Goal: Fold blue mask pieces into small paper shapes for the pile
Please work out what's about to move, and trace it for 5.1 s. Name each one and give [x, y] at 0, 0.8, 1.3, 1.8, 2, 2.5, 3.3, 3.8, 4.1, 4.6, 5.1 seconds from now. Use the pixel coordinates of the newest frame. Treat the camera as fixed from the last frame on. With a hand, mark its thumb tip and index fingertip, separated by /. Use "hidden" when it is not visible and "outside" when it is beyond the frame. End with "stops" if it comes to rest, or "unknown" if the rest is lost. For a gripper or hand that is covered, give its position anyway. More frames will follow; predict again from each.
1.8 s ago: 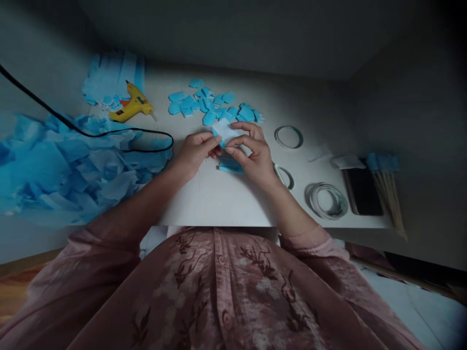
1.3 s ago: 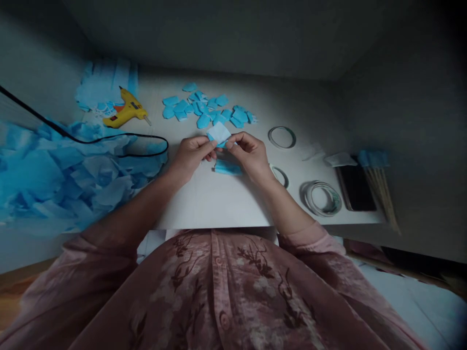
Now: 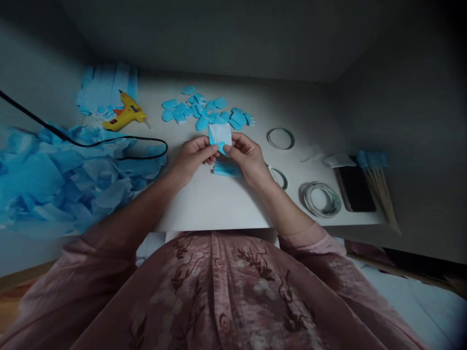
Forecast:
blue and white mask piece: [220, 137] [226, 137] [224, 139] [226, 149] [228, 150] [228, 151] [229, 148] [229, 148] [229, 148] [228, 154] [224, 142]
left hand: [219, 148]/[216, 150] [218, 141]/[216, 142] [212, 135]/[214, 141] [224, 148]/[219, 147] [222, 145]/[222, 142] [224, 148]/[223, 151] [222, 149]/[223, 151] [222, 153]/[222, 149] [224, 156]/[221, 152] [226, 157]/[218, 157] [218, 142]/[214, 151]
right hand: [222, 145]/[223, 139] [221, 147]/[228, 145] [221, 146]/[223, 143] [220, 148]/[224, 141] [222, 146]/[228, 145] [225, 147]/[226, 146] [226, 147]/[223, 135] [224, 148]/[223, 126] [223, 149]/[225, 123] [221, 147]/[222, 125] [244, 128]/[236, 114]

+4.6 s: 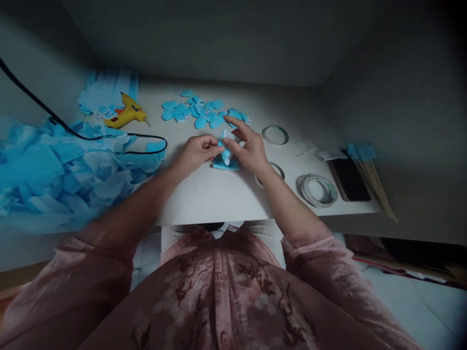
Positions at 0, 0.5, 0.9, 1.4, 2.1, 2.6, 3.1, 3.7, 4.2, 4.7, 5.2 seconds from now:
blue and white mask piece: [227, 147] [222, 135] [217, 127] [220, 126] [220, 131] [228, 129] [223, 134] [227, 146] [224, 147] [221, 152] [220, 143]
left hand: [225, 149]/[217, 150] [217, 135]/[213, 143] [215, 130]/[209, 137] [217, 130]/[211, 137] [216, 136]/[212, 141] [216, 133]/[213, 126] [219, 139]/[213, 146] [222, 144]/[218, 155] [222, 137]/[215, 152] [219, 142]/[214, 151] [217, 136]/[212, 147]
right hand: [221, 138]/[220, 119] [242, 119]/[233, 109] [219, 137]/[225, 134] [224, 137]/[228, 139] [218, 142]/[220, 133] [221, 135]/[229, 140] [227, 129]/[226, 128] [225, 135]/[229, 136] [229, 140]/[223, 139] [226, 143]/[220, 144] [220, 133]/[223, 145]

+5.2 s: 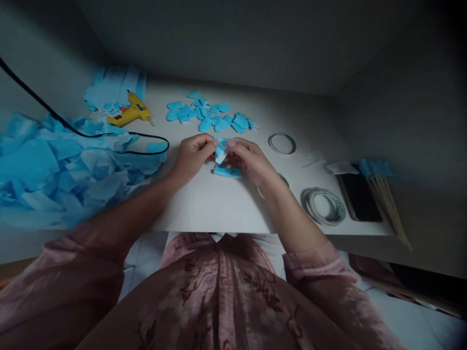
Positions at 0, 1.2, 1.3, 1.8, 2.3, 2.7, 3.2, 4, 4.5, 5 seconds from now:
blue and white mask piece: [222, 150] [227, 147] [227, 148] [228, 147] [221, 148] [219, 139] [220, 135] stops
left hand: [220, 142]/[214, 152] [216, 128]/[216, 139] [223, 139]/[219, 143] [218, 130]/[216, 132] [223, 143]/[213, 148] [218, 136]/[210, 142] [220, 137]/[212, 146] [219, 138]/[212, 146] [220, 138]/[211, 147] [221, 141]/[214, 149]
right hand: [223, 140]/[226, 151] [225, 148]/[231, 153] [225, 148]/[231, 154] [226, 147]/[233, 153] [222, 145]/[228, 151] [223, 151]/[215, 139] [221, 145]/[223, 146] [220, 149]/[215, 147] [223, 142]/[223, 144] [223, 140]/[228, 128]

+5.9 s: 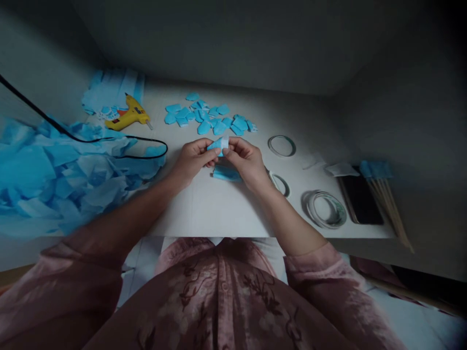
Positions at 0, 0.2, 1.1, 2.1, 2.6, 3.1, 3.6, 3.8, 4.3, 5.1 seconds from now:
blue and white mask piece: [220, 146] [220, 147] [221, 152] [223, 153] [221, 151] [222, 152] [228, 151] [226, 154] [225, 154] [221, 153]
right hand: [220, 149]/[220, 145] [227, 143]/[222, 139] [227, 147]/[220, 150] [235, 150]/[220, 150] [236, 143]/[230, 131] [226, 149]/[222, 152] [228, 148]/[227, 146] [225, 151]/[223, 148] [226, 152]/[224, 148] [231, 146]/[226, 144]

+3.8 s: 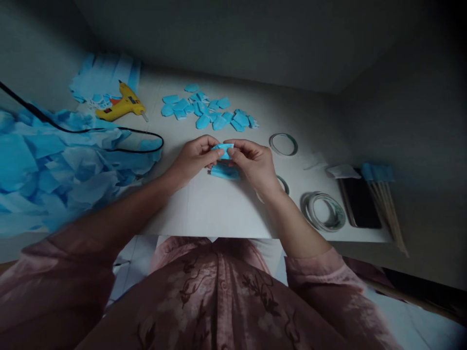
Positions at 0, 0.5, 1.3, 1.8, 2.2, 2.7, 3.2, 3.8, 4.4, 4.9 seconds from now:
right hand: [224, 148]/[222, 145] [225, 149]/[223, 144] [231, 143]/[225, 141] [231, 151]/[228, 147] [233, 147]/[229, 151] [230, 151]/[225, 153] [226, 148]/[230, 153] [225, 151]/[236, 140] [238, 138]/[234, 141] [226, 148]/[230, 143]

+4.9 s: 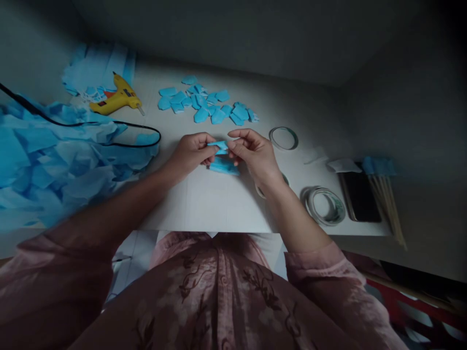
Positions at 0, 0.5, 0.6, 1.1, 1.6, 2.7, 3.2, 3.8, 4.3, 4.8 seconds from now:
blue and white mask piece: [220, 148] [222, 148] [222, 148] [225, 145] [228, 141] [224, 144] [219, 144] [221, 147] stops
left hand: [219, 150]/[216, 150] [221, 150]/[216, 152] [222, 150]/[217, 153] [222, 144]/[217, 155] [223, 140]/[216, 148] [223, 141]/[217, 149] [219, 145]/[213, 146] [222, 149]/[217, 151] [225, 148]/[217, 152] [221, 152]/[216, 154]
right hand: [225, 141]/[229, 136] [224, 144]/[225, 138] [223, 144]/[225, 142] [226, 141]/[229, 141] [232, 138]/[233, 138] [227, 138]/[228, 136] [237, 130]/[232, 132] [233, 140]/[229, 136] [229, 141]/[228, 143] [236, 135]/[230, 124]

